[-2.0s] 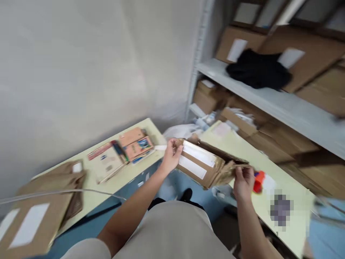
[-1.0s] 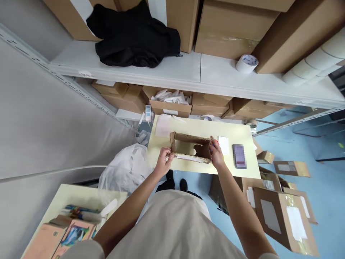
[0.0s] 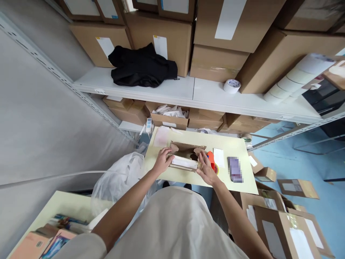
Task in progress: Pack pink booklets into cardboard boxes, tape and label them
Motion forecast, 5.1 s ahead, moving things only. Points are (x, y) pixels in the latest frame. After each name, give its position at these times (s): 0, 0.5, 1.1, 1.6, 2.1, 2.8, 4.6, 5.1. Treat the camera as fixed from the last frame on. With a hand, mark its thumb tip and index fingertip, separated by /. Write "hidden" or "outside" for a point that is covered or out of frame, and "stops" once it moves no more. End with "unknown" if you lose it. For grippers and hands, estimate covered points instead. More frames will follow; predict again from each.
small cardboard box: (185, 156) (186, 157) (186, 158) (186, 149) (188, 149) (188, 149) hidden (186, 153)
orange and blue tape dispenser: (212, 162) (212, 162) (212, 162) (212, 162) (212, 162) (210, 158) (195, 153) (197, 151)
left hand: (173, 156)/(173, 151) (175, 160)/(167, 146) (178, 161)/(176, 145) (181, 152)/(177, 140) (185, 161)/(188, 140) (186, 160)/(189, 141) unknown
right hand: (195, 168)/(198, 154) (197, 163)/(205, 148) (197, 161)/(198, 153) (198, 152)/(196, 145) (200, 153)/(199, 147) (210, 165)/(210, 164) (197, 149)/(203, 155) (200, 147)/(206, 154)

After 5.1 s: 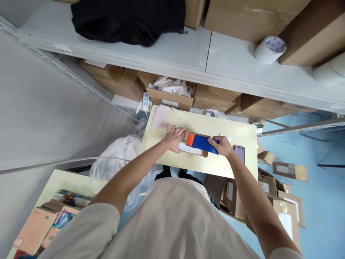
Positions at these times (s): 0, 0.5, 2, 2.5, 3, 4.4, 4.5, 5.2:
small cardboard box: (189, 142) (192, 143) (188, 142) (186, 148) (188, 147) (191, 141) (192, 142) (196, 144)
orange and blue tape dispenser: (203, 143) (226, 148) (220, 162) stops
left hand: (181, 153)/(190, 131) (187, 152)/(195, 135) (174, 144)/(173, 135) (175, 137)/(175, 137) (174, 152)/(172, 141) (180, 155)/(179, 129) (180, 155)/(179, 129) (182, 158)/(180, 129)
right hand: (208, 140)/(213, 147) (229, 145)/(236, 152) (200, 157)/(207, 143) unknown

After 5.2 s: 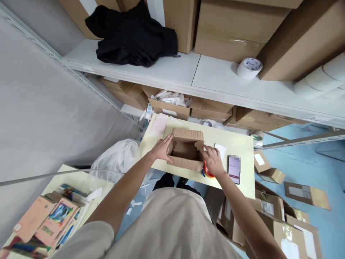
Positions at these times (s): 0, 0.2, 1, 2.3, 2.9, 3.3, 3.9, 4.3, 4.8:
small cardboard box: (185, 150) (185, 148) hidden (185, 146) (183, 146) (183, 146) (180, 143) (179, 150) (181, 151)
pink booklet: (158, 125) (158, 125) (158, 125) (185, 145) (182, 147) (178, 145) (178, 145) hidden hidden
left hand: (171, 163)/(172, 135) (171, 162)/(172, 135) (161, 146)/(159, 135) (173, 141)/(178, 140) (174, 149)/(177, 137) (163, 168)/(167, 138) (163, 146)/(167, 136) (165, 148)/(165, 136) (174, 158)/(178, 144)
right hand: (205, 156)/(200, 152) (197, 157)/(196, 156) unknown

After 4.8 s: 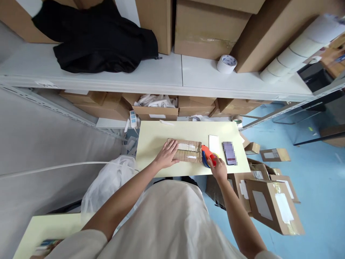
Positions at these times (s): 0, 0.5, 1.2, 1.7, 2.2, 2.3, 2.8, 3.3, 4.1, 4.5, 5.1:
small cardboard box: (184, 151) (191, 153) (197, 156) (197, 156) (197, 156) (196, 154) (189, 153) (180, 153) (178, 154) (178, 153) (179, 150)
orange and blue tape dispenser: (209, 157) (209, 155) (210, 152) (220, 150) (213, 152) (213, 151) (223, 149) (207, 151) (207, 150) (211, 158) (212, 159)
left hand: (179, 160)/(179, 145) (184, 156)/(185, 148) (193, 144)/(193, 146) (170, 150)/(170, 153) (176, 151)/(169, 147) (188, 158)/(177, 143) (185, 165)/(184, 143) (200, 162)/(199, 147) (200, 161)/(197, 147) (164, 157)/(156, 151) (164, 149)/(165, 150)

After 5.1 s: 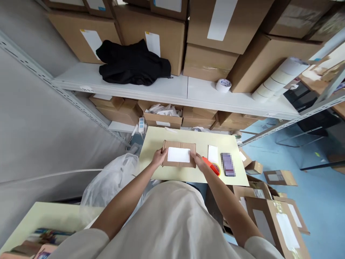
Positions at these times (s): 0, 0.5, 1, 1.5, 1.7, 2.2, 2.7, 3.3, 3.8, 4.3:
small cardboard box: (179, 154) (176, 152) (175, 148) stops
white shipping label: (213, 154) (213, 154) (213, 154) (213, 154) (212, 150) (212, 144) (213, 143) (205, 139) (212, 141) (193, 150)
left hand: (166, 150)/(166, 152) (165, 150)/(163, 148) (185, 146)/(181, 137) (206, 149)/(205, 145) (209, 151)/(206, 148) (209, 140)/(208, 140) (216, 147)/(217, 147) (210, 136)/(209, 137) (208, 141)/(205, 139) (191, 156)/(191, 155)

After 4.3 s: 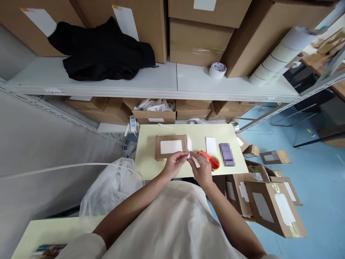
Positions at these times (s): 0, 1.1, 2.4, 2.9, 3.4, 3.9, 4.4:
white shipping label: (190, 150) (175, 156) (201, 148) (184, 143) (182, 155) (176, 152) (177, 150)
left hand: (188, 157)/(188, 155) (182, 167)/(183, 170) unknown
right hand: (190, 161)/(187, 155) (184, 171)/(179, 166) (203, 156)/(202, 159) (183, 157)/(180, 154) (195, 150)/(195, 151) (186, 148)/(187, 152) (186, 146)/(188, 149)

